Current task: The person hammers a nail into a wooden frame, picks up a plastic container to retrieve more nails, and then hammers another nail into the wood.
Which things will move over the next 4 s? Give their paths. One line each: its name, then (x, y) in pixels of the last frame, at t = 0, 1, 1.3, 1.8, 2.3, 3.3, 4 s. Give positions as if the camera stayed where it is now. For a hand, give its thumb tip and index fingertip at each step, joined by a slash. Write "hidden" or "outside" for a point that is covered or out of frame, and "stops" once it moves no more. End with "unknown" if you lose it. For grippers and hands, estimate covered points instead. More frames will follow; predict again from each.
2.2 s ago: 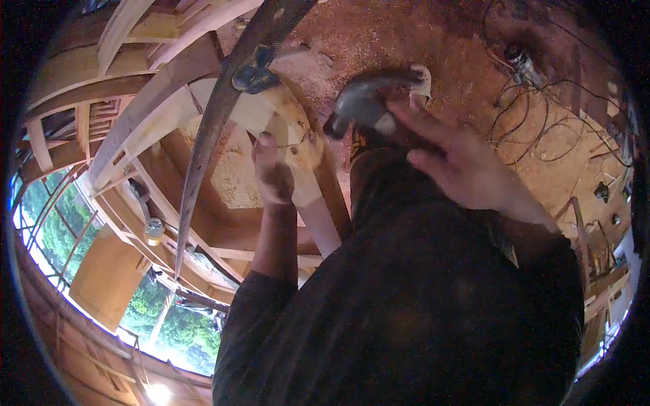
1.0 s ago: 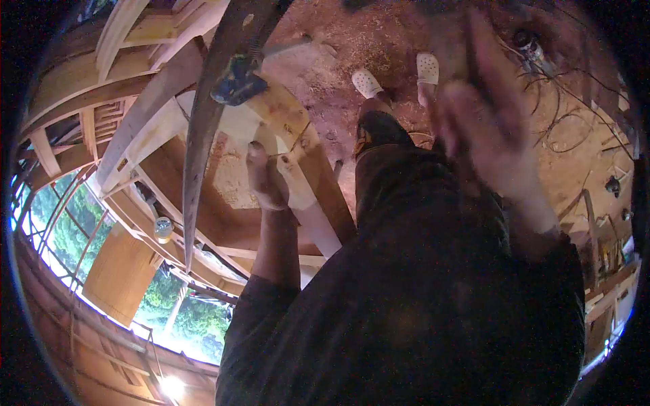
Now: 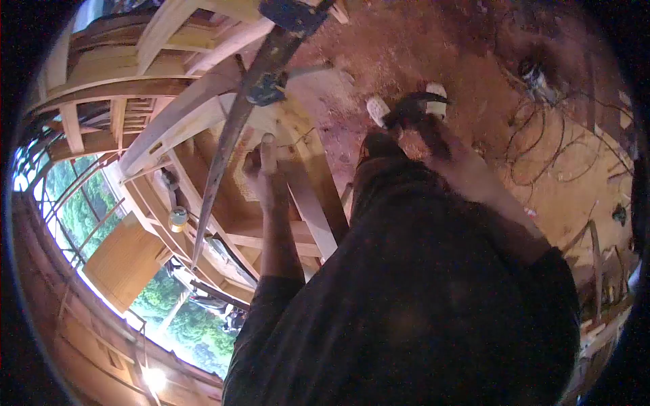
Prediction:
claw hammer: (427, 127) (409, 83) (425, 84) (365, 121) (399, 86) (485, 130) hidden
left hand: (268, 137)/(275, 143) (313, 156)/(297, 139) (313, 155)/(298, 140) (313, 155)/(298, 143) (313, 152)/(299, 136) (297, 132)/(287, 136) (257, 326)/(262, 323)
right hand: (430, 155)/(430, 117) (400, 97)/(402, 52) (412, 92)/(410, 57) (375, 137)/(369, 101) (396, 118)/(394, 107) (477, 118)/(480, 82) (494, 121)/(491, 101)

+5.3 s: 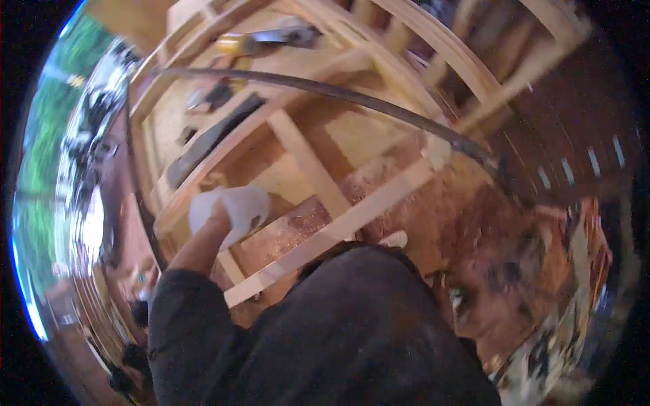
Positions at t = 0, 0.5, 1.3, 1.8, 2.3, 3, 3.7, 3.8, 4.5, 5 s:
claw hammer: hidden hidden hidden (484, 303) (505, 274) (571, 212) (534, 116) (527, 109) (495, 111) (466, 89)
left hand: (244, 212)/(243, 211) (229, 207)/(227, 206) (204, 197)/(204, 196) (211, 197)/(213, 189) (473, 266)/(478, 262) (553, 189)/(547, 191) (540, 125)/(536, 125) (544, 118)/(539, 118) (522, 133)/(515, 131) (492, 127)/(487, 123)
right hand: (441, 289)/(445, 287) (434, 311)/(436, 311) (446, 284)/(448, 284) (475, 302)/(480, 298) (503, 265)/(501, 254) (561, 199)/(556, 199) (535, 123)/(531, 120) (530, 119)/(525, 117) (502, 120)/(490, 120) (478, 95)/(464, 95)

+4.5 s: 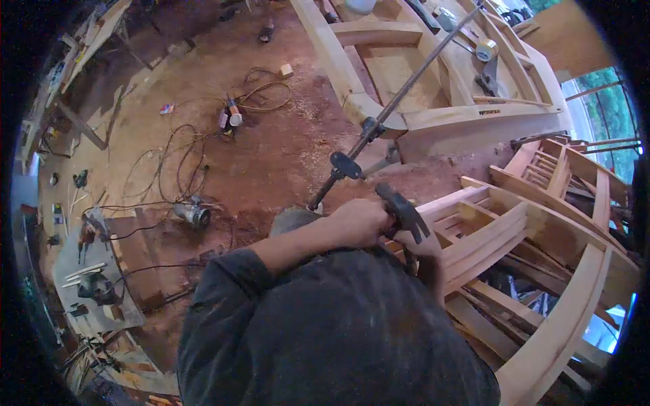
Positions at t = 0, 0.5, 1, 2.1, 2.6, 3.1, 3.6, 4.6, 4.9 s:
claw hammer: (404, 221) (437, 156) (477, 118) (448, 89) (439, 70) (394, 125) (383, 130) (380, 128) (372, 125)
small metal nail: hidden hidden (421, 145) (389, 145) (389, 138) (387, 139) (388, 142) (386, 139) hidden
left hand: (377, 233)/(380, 225) (389, 194)/(395, 187) (415, 142)/(413, 138) (391, 145)/(387, 145) (393, 140)/(389, 138) stops
right hand: (393, 230)/(393, 213) (430, 170)/(429, 158) (483, 128)/(472, 116) (465, 93)/(454, 86) (459, 72)/(437, 60) (423, 106)/(404, 108) (411, 107)/(388, 115) (408, 109)/(385, 112) (402, 101)/(379, 111)

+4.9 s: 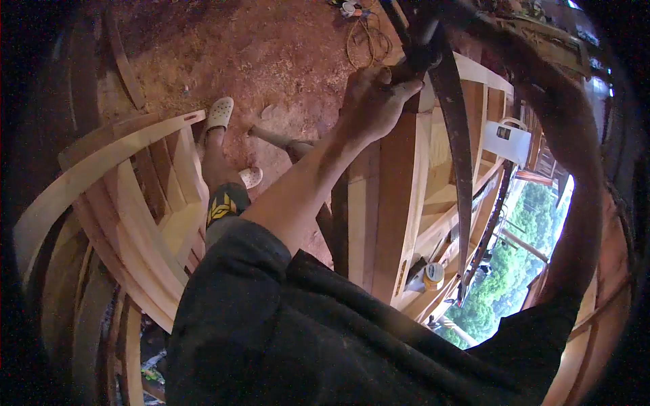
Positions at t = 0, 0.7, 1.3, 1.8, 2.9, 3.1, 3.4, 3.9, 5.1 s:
claw hammer: (487, 36) (491, 52) (490, 54) (491, 52) (485, 78) (572, 88) (515, 52) (570, 97) (500, 70)
left hand: (414, 86)/(412, 84) (424, 84)/(417, 87) (419, 86)/(415, 81) (420, 87)/(413, 85) (361, 85)/(352, 95) (359, 86)/(352, 95) (362, 85)/(352, 95) (356, 93)/(350, 100) (355, 90)/(350, 93)
right hand: (530, 82)/(519, 46) (526, 92)/(519, 71) (535, 90)/(532, 71) (530, 94)/(521, 70) (515, 121)/(507, 93) (530, 112)/(521, 78) (537, 93)/(529, 73) (534, 99)/(529, 85) (514, 108)/(511, 88)

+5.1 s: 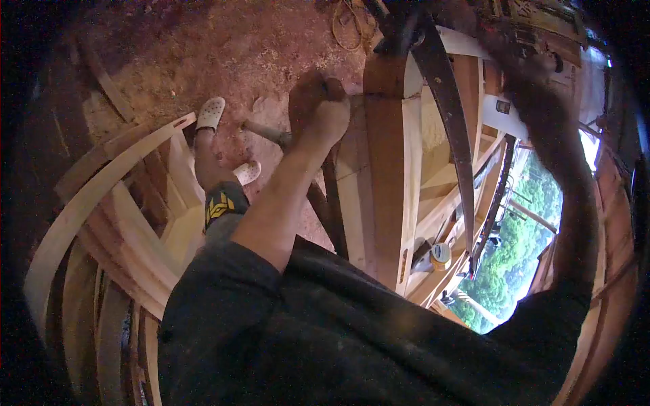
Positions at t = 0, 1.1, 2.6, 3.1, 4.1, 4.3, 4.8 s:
claw hammer: (493, 46) (485, 64) (465, 55) (541, 62) (454, 48) (491, 42) (449, 76)
right hand: (511, 90)/(507, 66) (500, 102)/(491, 70) (478, 78)/(465, 40) (506, 66)/(501, 55) (477, 73)/(457, 40) (496, 82)/(486, 51) (464, 103)/(449, 82)

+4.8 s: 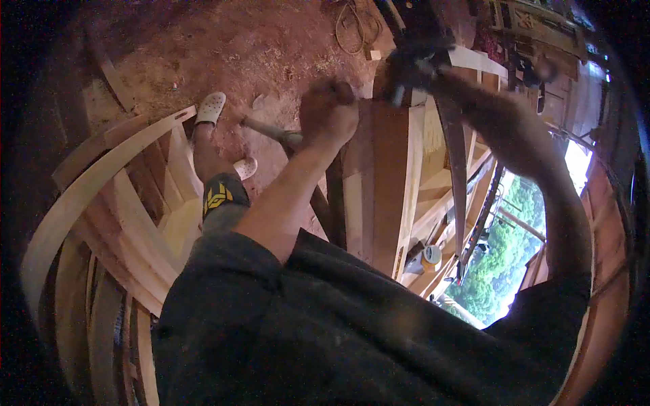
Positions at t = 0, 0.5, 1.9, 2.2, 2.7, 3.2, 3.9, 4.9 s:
claw hammer: (455, 89) (515, 50) (411, 216) (405, 218) (398, 216) (396, 212) (403, 213) (436, 238)
left hand: (342, 89)/(339, 91) (342, 88)/(339, 93) (360, 100)/(352, 106) (401, 94)/(397, 93) (358, 75)/(346, 83) (419, 112)/(413, 118) (408, 134)/(415, 118) (434, 193)/(437, 186)
right hand: (466, 115)/(454, 94) (516, 62)/(509, 66) (393, 218)/(419, 198) (395, 218)/(416, 197) (403, 218)/(421, 200) (404, 223)/(421, 202) (405, 227)/(420, 200) (444, 235)/(445, 216)

